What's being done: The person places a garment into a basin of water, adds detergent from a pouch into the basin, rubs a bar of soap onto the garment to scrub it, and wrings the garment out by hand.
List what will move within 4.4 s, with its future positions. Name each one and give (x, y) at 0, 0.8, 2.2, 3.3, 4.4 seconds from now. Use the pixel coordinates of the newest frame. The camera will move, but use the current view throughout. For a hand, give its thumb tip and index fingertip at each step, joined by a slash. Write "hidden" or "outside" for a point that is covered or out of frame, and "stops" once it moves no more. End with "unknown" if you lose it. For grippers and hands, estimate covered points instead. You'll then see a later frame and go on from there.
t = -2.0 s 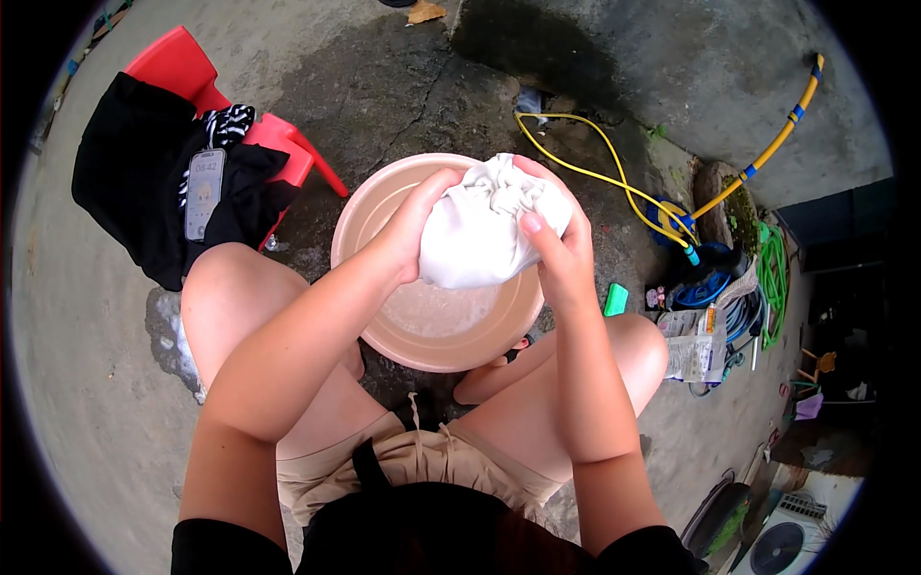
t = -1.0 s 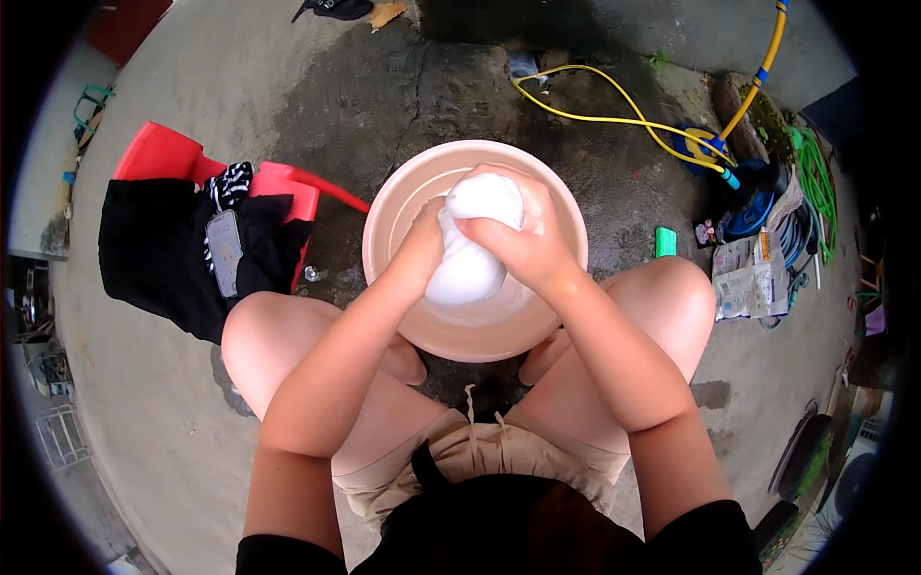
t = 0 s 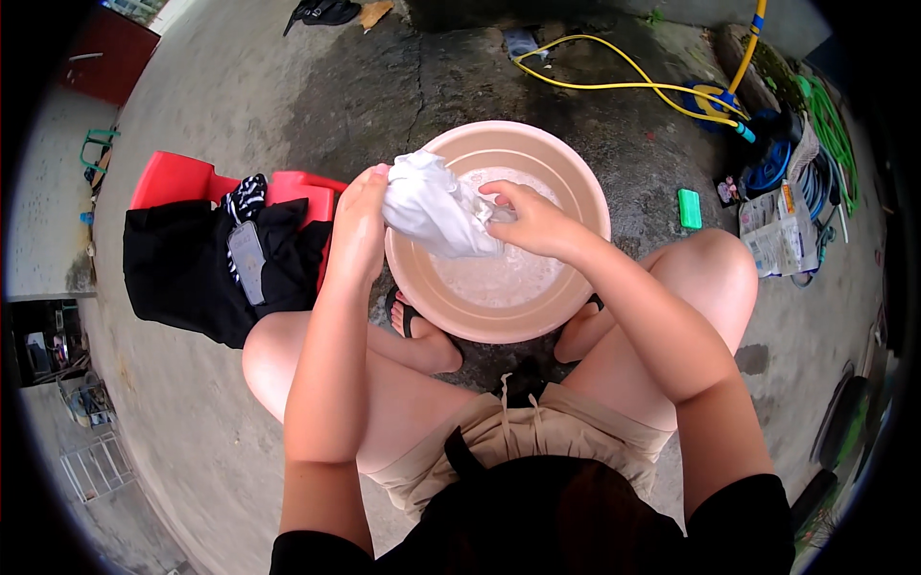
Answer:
white garment: (439, 210) (493, 248) (515, 212) (500, 178) (490, 230)
left hand: (383, 168)/(405, 173) (470, 208)/(477, 222) (493, 226)/(486, 224) (487, 242)/(471, 237) (473, 200)/(472, 218)
right hand: (489, 228)/(482, 192) (484, 201)/(481, 215) (513, 153)/(502, 165) (519, 150)/(493, 122) (496, 187)/(491, 194)

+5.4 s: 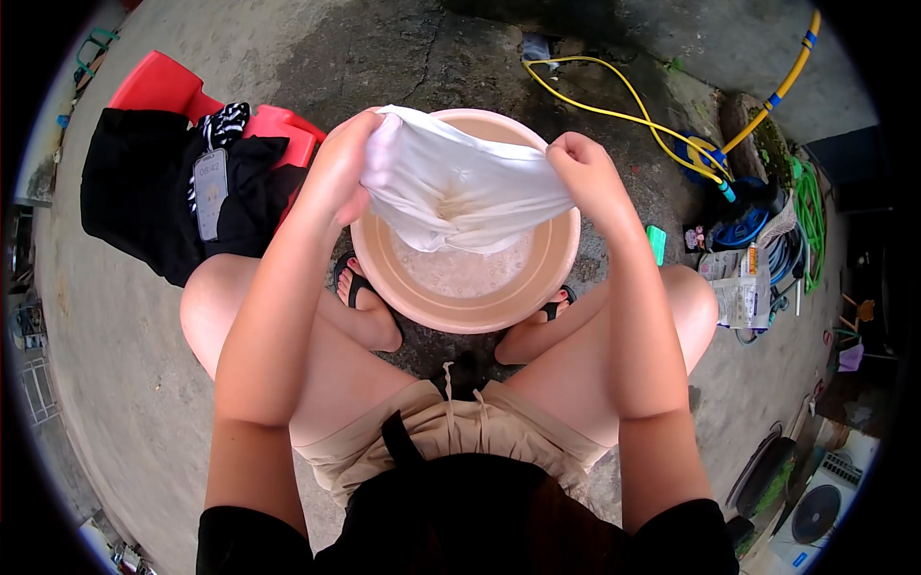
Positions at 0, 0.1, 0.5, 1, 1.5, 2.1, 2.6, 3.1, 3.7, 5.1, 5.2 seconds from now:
white garment: (460, 184) (453, 192) (432, 199) (479, 200) (458, 207) (463, 201) (427, 220) (465, 210) (448, 204) (456, 194) (469, 187)
left hand: (382, 120)/(400, 122) (394, 122)/(414, 124) (425, 141)/(451, 139) (447, 218)/(414, 174) (448, 164)/(464, 166) (426, 211)/(415, 193) (426, 175)/(447, 173) (443, 209)/(444, 196) (422, 157)/(435, 158) (423, 142)/(447, 153) (422, 150)/(423, 175)
right hand: (544, 152)/(544, 158) (525, 173)/(531, 167) (462, 190)/(457, 179) (515, 146)/(486, 147) (478, 208)/(494, 177) (480, 161)/(467, 147) (463, 215)/(458, 200) (488, 180)/(470, 169) (486, 178)/(470, 175) (531, 149)/(514, 145) (550, 137)/(529, 139)

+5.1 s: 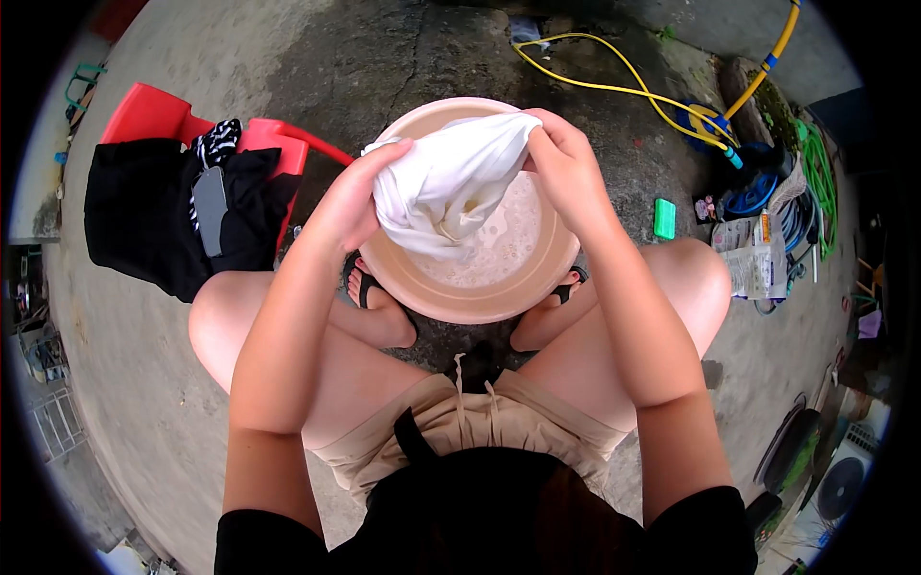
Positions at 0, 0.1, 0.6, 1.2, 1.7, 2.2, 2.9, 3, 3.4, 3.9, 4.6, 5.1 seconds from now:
white garment: (446, 184) (459, 176) (488, 176) (456, 193) (450, 174) (482, 168) (493, 187) (499, 186) (482, 186) (447, 204) (477, 186) (449, 178)
left hand: (405, 136)/(434, 144) (408, 144)/(415, 168) (480, 209)/(472, 200) (410, 153)/(427, 167) (437, 183)/(423, 163) (474, 248)/(448, 236) (462, 183)/(463, 151) (468, 192)/(467, 159) (435, 162)/(443, 156) (421, 142)/(431, 145) (406, 143)/(407, 134) (366, 119)/(363, 118)
right hand: (518, 131)/(501, 129) (536, 116)/(514, 120) (483, 134)/(475, 144) (484, 184)/(477, 180) (466, 161)/(462, 187) (546, 104)/(517, 114) (526, 115)/(489, 124) (523, 120)/(488, 126) (480, 164)/(489, 146) (464, 186)/(459, 190) (507, 140)/(481, 139) (481, 150)/(474, 171)

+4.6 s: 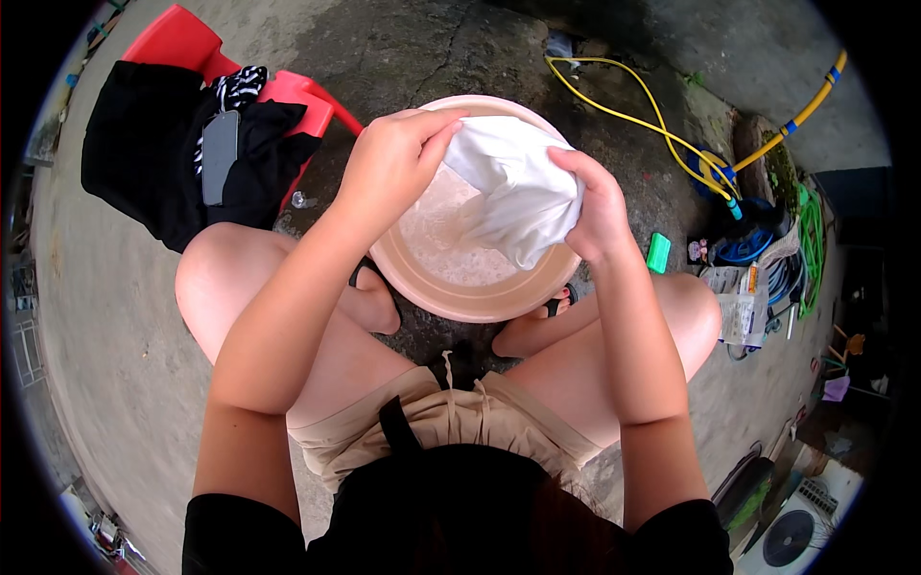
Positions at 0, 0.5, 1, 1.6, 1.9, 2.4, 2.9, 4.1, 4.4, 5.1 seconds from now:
white garment: (515, 187) (493, 174) (483, 175) (488, 192) (485, 189) (527, 206) (538, 204) (558, 93) (510, 192) (477, 225)
left hand: (457, 129)/(456, 120) (427, 94)/(422, 93) (414, 83)/(420, 87) (424, 148)/(413, 154) (407, 136)/(402, 123) (485, 217)/(466, 216) (475, 216)/(470, 220) outside (397, 149)/(414, 139) (442, 180)/(431, 187)
right hand: (556, 150)/(526, 143) (529, 153)/(512, 172) (527, 161)/(521, 170) (544, 175)/(535, 164) (572, 162)/(555, 161) (562, 169)/(544, 158) (617, 161)/(608, 129) (741, 87)/(716, 52) (629, 223)/(608, 205) (538, 200)/(534, 207)

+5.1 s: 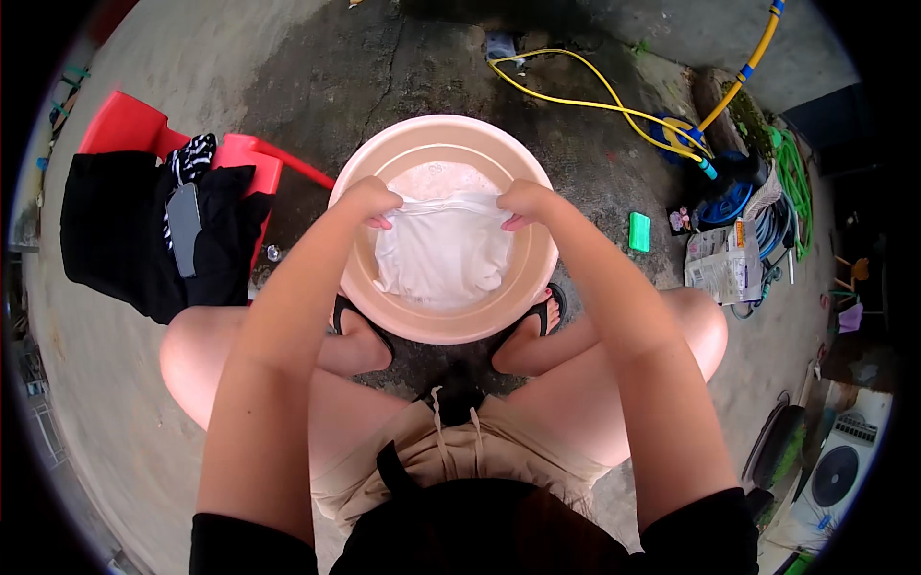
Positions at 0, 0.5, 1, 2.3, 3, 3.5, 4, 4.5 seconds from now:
white garment: (443, 247) (442, 237) (441, 256) (447, 228) (447, 228) (447, 228) (438, 234) (429, 230)
green soap bar: (639, 231) (639, 231) (639, 231) (637, 228) (634, 233) (615, 192) (483, 205) (472, 210)
left hand: (399, 210)/(391, 219) (438, 221)/(433, 192) (434, 232)/(431, 207) (382, 248)/(378, 252) (395, 271)/(394, 273) (398, 211)/(393, 190) (397, 230)/(393, 232) (390, 235)/(397, 239)
right hand: (499, 209)/(497, 216) (455, 215)/(458, 188) (449, 226)/(454, 205) (626, 240)/(645, 238) (630, 227)/(633, 241) (640, 201)/(587, 175) (478, 222)/(494, 209) (474, 231)/(492, 205)

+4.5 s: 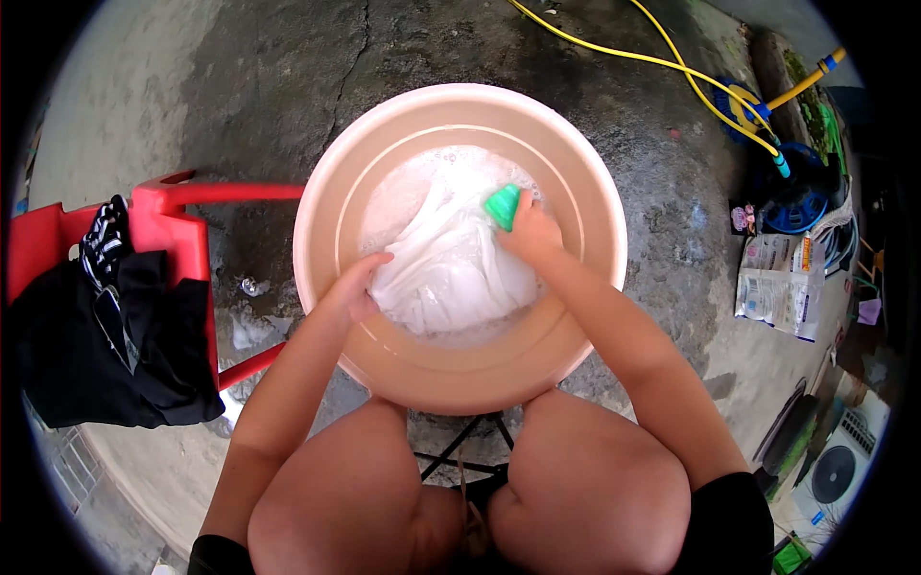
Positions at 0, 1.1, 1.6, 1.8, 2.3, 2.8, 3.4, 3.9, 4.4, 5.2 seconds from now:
white garment: (446, 252) (490, 241) (490, 254) (474, 247) (452, 275) (459, 263) (428, 272) (468, 279) (467, 302) (453, 277)
green soap bar: (502, 206) (424, 253) (440, 238) (414, 281) (497, 241) (423, 293) (459, 275) (221, 196) (154, 273) (164, 273)
left hand: (393, 258)/(404, 255) (372, 237)/(446, 245) (368, 241)/(440, 249) (373, 245)/(435, 251) (416, 271)/(436, 268) (411, 280)/(439, 283) (442, 274)/(457, 306) (439, 303)/(433, 302) (444, 288)/(441, 283) (426, 298)/(430, 273)
right hand: (506, 235)/(529, 198) (427, 281)/(412, 230) (424, 279)/(411, 234) (416, 304)/(401, 263) (502, 212)/(489, 202) (424, 300)/(415, 269) (455, 247)/(437, 243) (193, 244)/(206, 169) (152, 308)/(147, 215) (326, 272)/(277, 212)

